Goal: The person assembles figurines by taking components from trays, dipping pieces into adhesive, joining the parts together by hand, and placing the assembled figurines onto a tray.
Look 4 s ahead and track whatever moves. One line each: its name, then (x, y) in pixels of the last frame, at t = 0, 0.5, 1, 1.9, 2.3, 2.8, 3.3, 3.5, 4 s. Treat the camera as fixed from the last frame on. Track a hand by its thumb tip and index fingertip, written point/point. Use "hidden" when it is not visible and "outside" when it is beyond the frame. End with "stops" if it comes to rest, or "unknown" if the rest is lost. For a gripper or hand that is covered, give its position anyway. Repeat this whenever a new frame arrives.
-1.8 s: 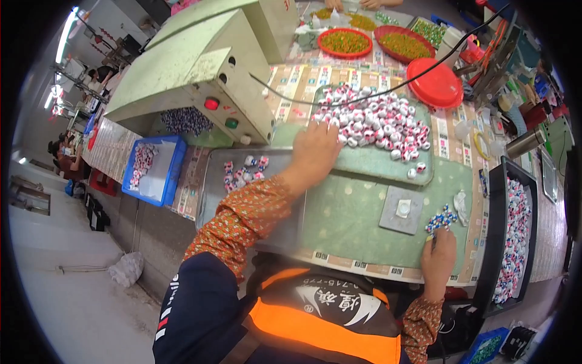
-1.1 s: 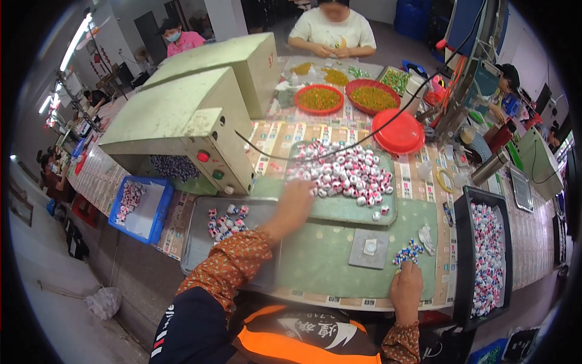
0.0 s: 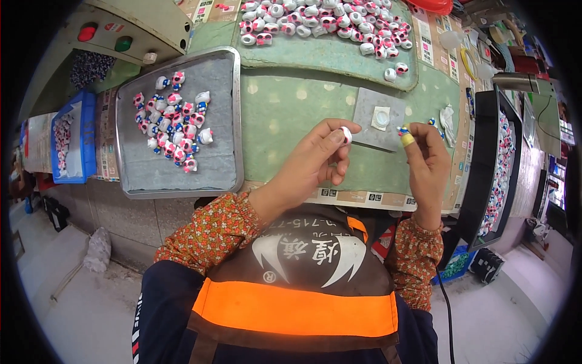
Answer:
white and pink figurine head: (345, 136) (345, 142) (344, 140) (339, 148) (337, 151) (182, 102) hidden hidden hidden
blue and white figurine body: (403, 132) (391, 121) (387, 118) (344, 154) (340, 156) (190, 105) hidden hidden hidden
white and pink figurine head: (389, 75) (389, 75) (389, 75) (389, 75) (389, 75) (389, 75) (389, 75) (387, 71) (380, 60)
left hand: (341, 132)/(357, 130) (337, 127)/(361, 138) (333, 126)/(352, 137) (329, 138)/(345, 145) (327, 141)/(341, 149) (174, 97)/(184, 92) (366, 72)/(358, 67) (390, 79)/(380, 64) (382, 63)/(373, 52)
right hand: (407, 138)/(408, 132) (399, 128)/(398, 118) (399, 126)/(397, 117) (346, 162)/(350, 157) (341, 163)/(346, 159) (423, 151)/(424, 151) (415, 150)/(420, 145) (394, 156)/(403, 148) (390, 155)/(398, 145)

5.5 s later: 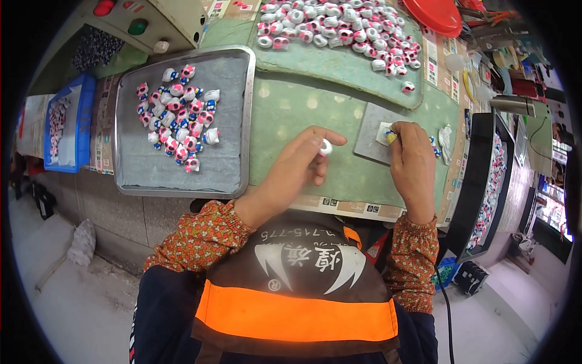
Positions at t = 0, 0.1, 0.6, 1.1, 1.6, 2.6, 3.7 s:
white and pink figurine head: (325, 147) (330, 146) (333, 147) (336, 151) (338, 156) (328, 156) hidden
blue and white figurine body: (388, 133) (389, 132) (376, 143) (351, 158) (343, 159) (334, 160) hidden
left hand: (321, 136)/(341, 143) (323, 133)/(342, 143) (327, 135)/(349, 147) (331, 144)/(341, 147) (332, 147)/(342, 153) (318, 142)/(327, 153) (383, 71)/(385, 60)
right hand: (398, 140)/(397, 129) (397, 140)/(396, 129) (383, 150)/(383, 144) (356, 166)/(359, 158) (347, 163)/(349, 162) (347, 167)/(349, 163) (415, 177)/(419, 169)

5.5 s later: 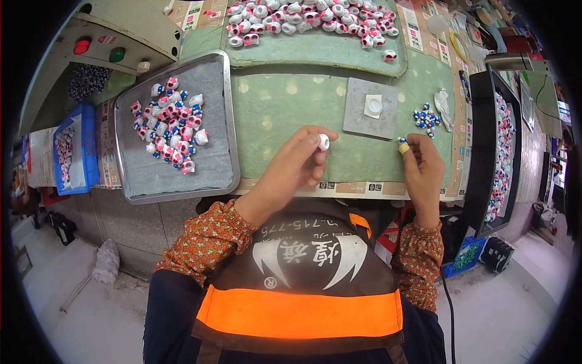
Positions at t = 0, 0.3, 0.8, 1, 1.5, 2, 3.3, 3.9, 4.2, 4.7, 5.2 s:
blue and white figurine body: (402, 141) (394, 128) (376, 108) (377, 106) (336, 147) (329, 152) hidden hidden hidden hidden hidden
white and pink figurine head: hidden hidden hidden hidden hidden hidden hidden hidden (355, 49) (333, 114) (332, 131)
left hand: (317, 135)/(333, 138) (319, 127)/(339, 136) (318, 125)/(341, 138) (318, 125)/(340, 136) (310, 128)/(332, 138) (314, 139)/(329, 143) (370, 41)/(360, 34) (368, 53)/(369, 35) (358, 52)/(352, 42) (329, 104)/(339, 110) (320, 118)/(342, 125)
right hand: (406, 148)/(408, 139) (400, 134)/(398, 128) (387, 111)/(385, 105) (387, 110)/(386, 104) (344, 152)/(344, 147) (333, 160)/(335, 155) (413, 132)/(419, 124) (408, 144)/(412, 134) (409, 145)/(411, 136) (391, 116)/(393, 109) (387, 112)/(384, 104)

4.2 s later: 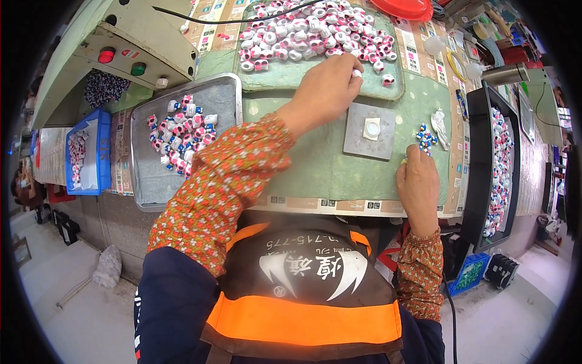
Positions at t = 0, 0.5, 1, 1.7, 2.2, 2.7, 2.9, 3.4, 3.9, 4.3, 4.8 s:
white and pink figurine head: (356, 75) (335, 137) (334, 153) (330, 158) (328, 160) (255, 128) hidden hidden hidden hidden hidden
blue and white figurine body: hidden (383, 134) (377, 129) (338, 157) (333, 165) (263, 126) hidden hidden hidden hidden hidden
translucent glue bottle: (435, 45) (435, 45) (435, 45) (435, 45) (435, 45) (435, 45) (435, 45) (435, 45) (443, 47) (399, 128) (398, 138)
left hand: (360, 78)/(355, 68) (331, 127)/(340, 132) (323, 140)/(344, 147) (318, 147)/(335, 155) (319, 153)/(330, 159) (247, 126)/(256, 120) (197, 127)/(197, 115) (198, 151)/(203, 137) (206, 150)/(215, 135) (226, 149)/(238, 137) unknown
right hand: (408, 166)/(410, 156) (390, 138)/(392, 131) (386, 134)/(384, 126) (343, 165)/(346, 159) (333, 172)/(337, 169) (386, 153)/(382, 144) (407, 146)/(404, 138) (444, 65)/(456, 62) (433, 48)/(441, 47) (406, 148)/(409, 123) (403, 151)/(406, 131)

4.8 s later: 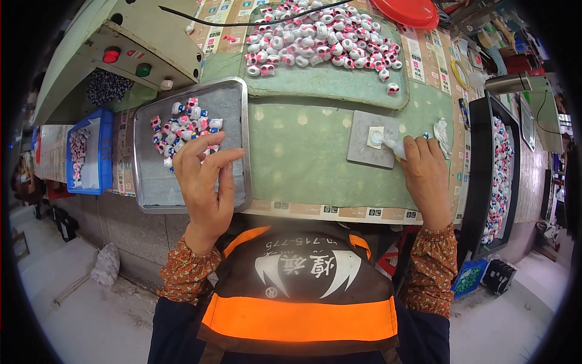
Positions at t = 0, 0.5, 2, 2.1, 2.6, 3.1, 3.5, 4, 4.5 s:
translucent glue bottle: (400, 148) (401, 147) (448, 64) (446, 61) stops
blue and white figurine body: hidden hidden hidden hidden hidden hidden (423, 153) (399, 175) (402, 172)
right hand: (405, 159)/(408, 140) (409, 162)/(409, 139) (438, 65)/(440, 62) (438, 61)/(442, 60) (460, 107)/(459, 102) (429, 149)/(433, 144) (423, 160)/(426, 152) (403, 181)/(402, 172) (405, 180)/(406, 171)

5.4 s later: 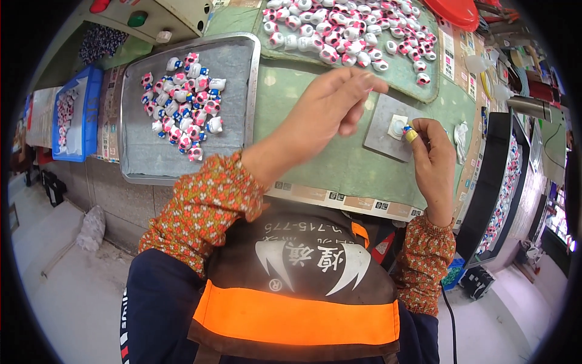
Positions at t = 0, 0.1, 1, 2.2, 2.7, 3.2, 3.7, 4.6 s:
white and pink figurine head: hidden (354, 108) (349, 140) (352, 155) (254, 96) hidden hidden hidden
blue and white figurine body: (406, 129) (404, 129) (396, 138) (354, 160) (264, 99) hidden hidden hidden
white and pink figurine head: hidden hidden hidden hidden hidden (388, 47) (387, 44) (338, 121)
blue and white figurine body: hidden hidden hidden hidden hidden hidden (438, 139) (401, 126)
left hand: (369, 74)/(383, 96) (353, 94)/(373, 118) (341, 120)/(361, 146) (347, 142)/(352, 156) (244, 80)/(260, 80) (232, 66)/(227, 52) (377, 66)/(374, 56) (346, 119)/(359, 127)
right hand: (413, 136)/(414, 128) (412, 136)/(412, 127) (402, 147)/(405, 137) (354, 166)/(359, 163) (427, 160)/(428, 150) (440, 150)/(442, 137) (440, 147)/(444, 137) (408, 136)/(409, 127)

